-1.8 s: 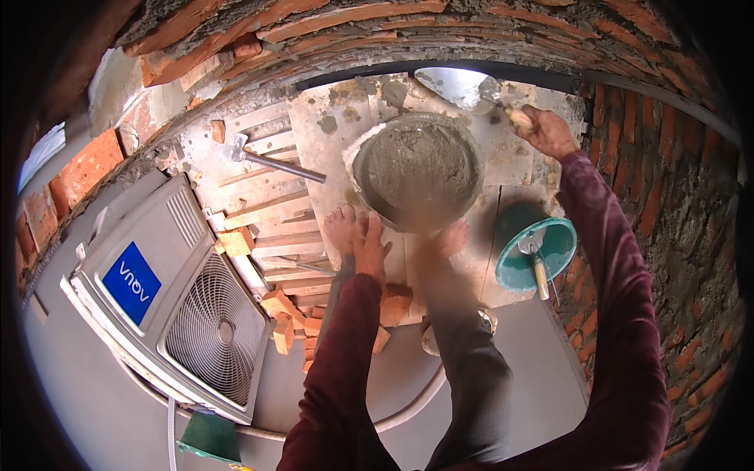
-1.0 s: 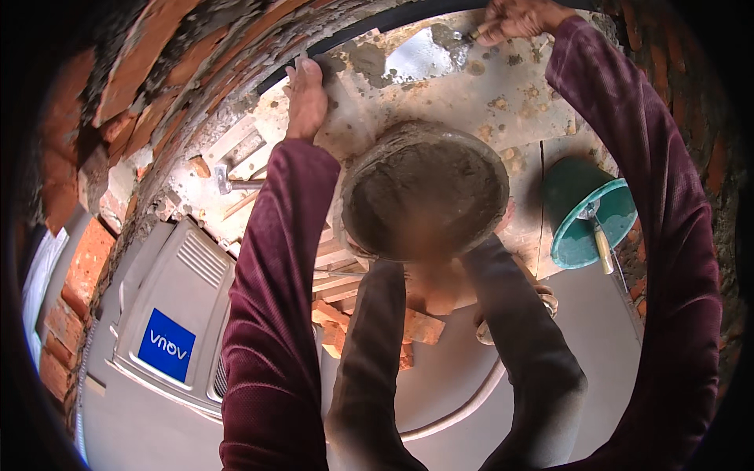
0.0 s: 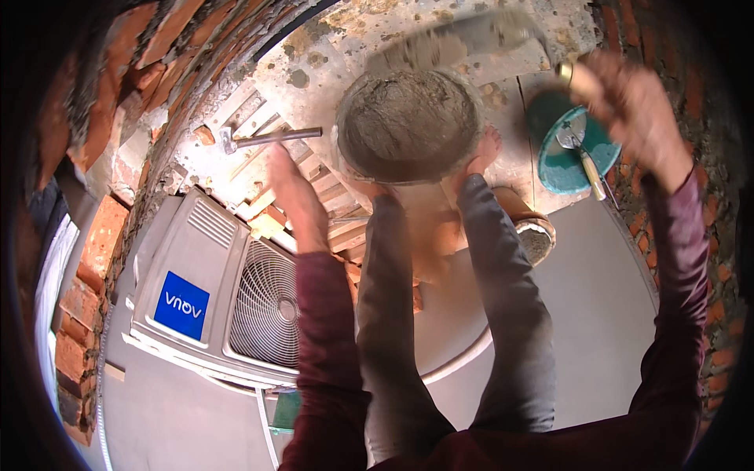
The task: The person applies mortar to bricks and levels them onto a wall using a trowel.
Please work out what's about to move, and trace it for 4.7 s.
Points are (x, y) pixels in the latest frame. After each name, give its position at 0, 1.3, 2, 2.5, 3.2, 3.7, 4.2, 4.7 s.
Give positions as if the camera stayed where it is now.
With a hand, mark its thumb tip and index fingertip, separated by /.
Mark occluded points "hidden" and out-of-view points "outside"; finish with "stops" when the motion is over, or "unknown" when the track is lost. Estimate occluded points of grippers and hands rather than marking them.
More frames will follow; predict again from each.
large trowel with wooden handle: (483, 40) (489, 145) (444, 155) (488, 62) (510, 102) (458, 165) (459, 104) (442, 88)
grey mortar bucket: (408, 126) (438, 110) (435, 110) (440, 105) (454, 106) (425, 115) (428, 89) (421, 74)
left hand: (272, 148)/(279, 132) (375, 140)/(377, 132) (374, 141)/(376, 129) (388, 123)/(385, 114) (405, 127)/(402, 117) (366, 149)/(366, 138) (347, 80)/(344, 76) (452, 209)/(450, 195)
right hand: (580, 90)/(579, 65) (529, 189)/(516, 172) (442, 168)/(438, 167) (538, 119)/(530, 104) (532, 136)/(528, 115) (444, 171)/(453, 172) (469, 147)/(462, 156) (602, 179)/(609, 166)

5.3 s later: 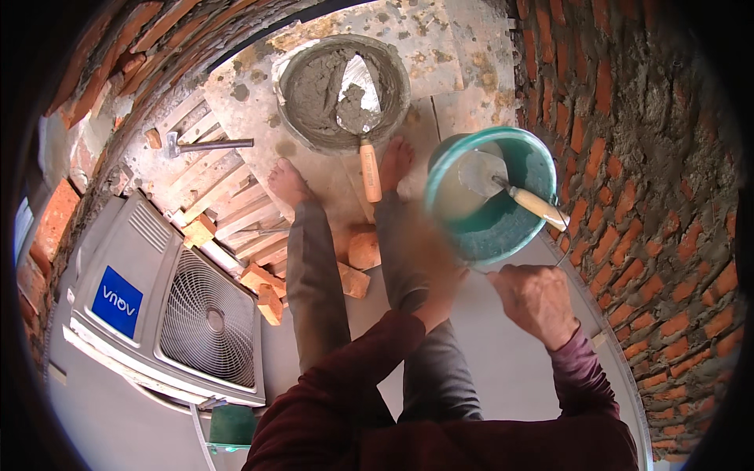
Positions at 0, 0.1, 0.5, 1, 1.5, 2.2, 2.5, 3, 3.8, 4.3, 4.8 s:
large trowel with wooden handle: (359, 108) (359, 108) (359, 108) (359, 108) (359, 108) (359, 108) (359, 108) (362, 104) (312, 109) (352, 113) (364, 133)
grey mortar bucket: (343, 94) (343, 94) (343, 94) (343, 94) (343, 94) (343, 94) (343, 94) (333, 99) (340, 91) (358, 90) (356, 92)
green water bucket with small trowel: (490, 195) (466, 190) (443, 165) (429, 152) (415, 150) (477, 150) (483, 143) (475, 144) stops
left hand: (432, 251)/(453, 255) (439, 258)/(452, 258) (424, 253)/(458, 250) (416, 242)/(450, 235) (410, 240)/(442, 229) (402, 226)/(412, 224) (302, 155)/(304, 160) (300, 143)/(300, 142) (303, 137)/(305, 133) (317, 130)/(311, 121) (319, 131)/(317, 126)
right hand: (496, 277)/(505, 282) (483, 287)/(487, 289) (455, 282)/(456, 280) (426, 274)/(432, 272) (417, 268)/(419, 268) (514, 192)/(530, 208) (500, 172)/(511, 182) (403, 142)/(411, 133) (338, 116)/(334, 120) (417, 134)/(415, 131) (375, 149)/(375, 139)

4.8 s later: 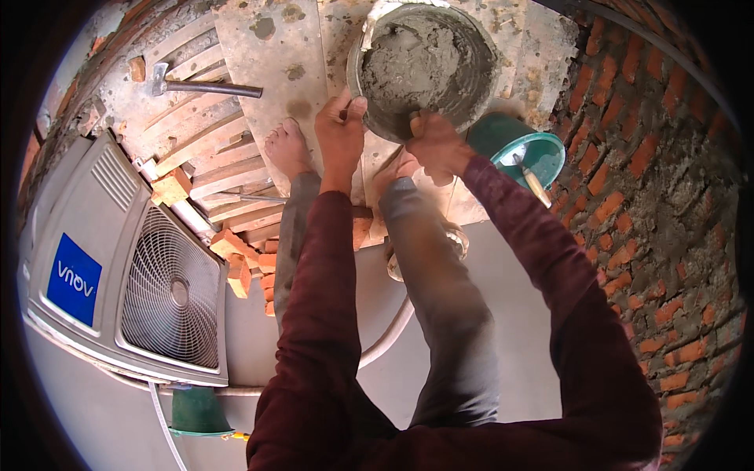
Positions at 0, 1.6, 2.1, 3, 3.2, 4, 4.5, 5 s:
large trowel with wooden handle: (415, 120) (403, 115) (407, 145) (442, 124) (426, 134) (586, 296) hidden hidden
left hand: (361, 100)/(358, 93) (364, 95)/(353, 82) (362, 103)/(354, 89) (362, 98)/(352, 85) (359, 98)/(350, 83) (260, 255)/(255, 239) (256, 306)/(247, 279) (278, 365)/(276, 344)
right hand: (418, 140)/(418, 128) (450, 131)/(454, 140) (465, 130)/(472, 152) (467, 165)/(465, 155) (437, 156)/(438, 153) (499, 254)/(494, 231) unknown

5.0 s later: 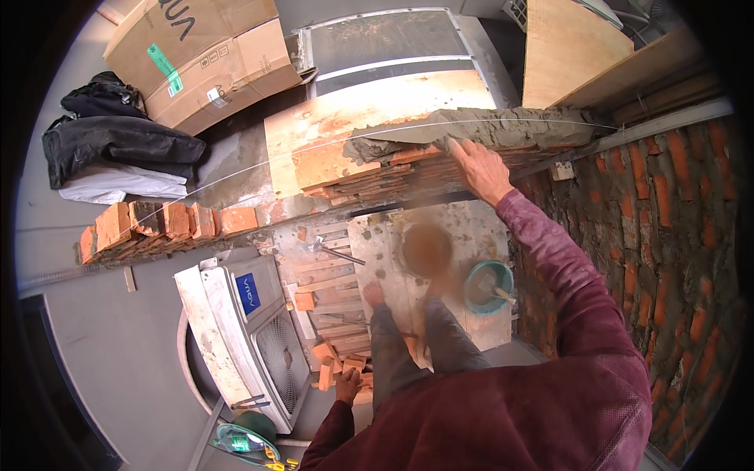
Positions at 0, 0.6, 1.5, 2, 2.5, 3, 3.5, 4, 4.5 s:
large trowel with wooden handle: (415, 137) (445, 159) (451, 161) (443, 168) (419, 180) (365, 194) (447, 260) (424, 269) (419, 261)
left hand: (357, 370)/(357, 368) (345, 352)/(344, 346) (325, 336)/(325, 329) (308, 343)/(312, 342) (311, 351)/(316, 348) (352, 367)/(352, 364) (385, 365)/(373, 344) (380, 360)/(372, 348) (383, 359)/(375, 346)
right hand: (463, 162)/(457, 145) (468, 196)/(479, 196) (472, 194)/(479, 208) (458, 186)/(455, 206) (418, 210)/(406, 220) (365, 233)/(356, 244) (452, 283)/(456, 277) (430, 285)/(429, 284) (418, 282)/(419, 280)

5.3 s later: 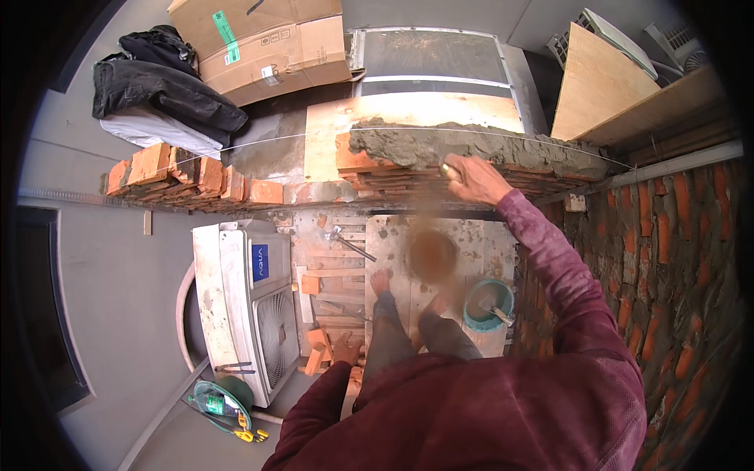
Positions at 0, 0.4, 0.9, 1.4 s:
large trowel with wooden handle: (417, 153) (412, 146) (415, 179) (422, 175)
left hand: (361, 341)/(350, 333) (331, 345)/(324, 341) (337, 300)/(334, 295) (321, 309)/(318, 305)
right hand: (456, 185)/(457, 175) (441, 186)/(447, 184) (431, 203)/(443, 208) (446, 208)/(458, 209)

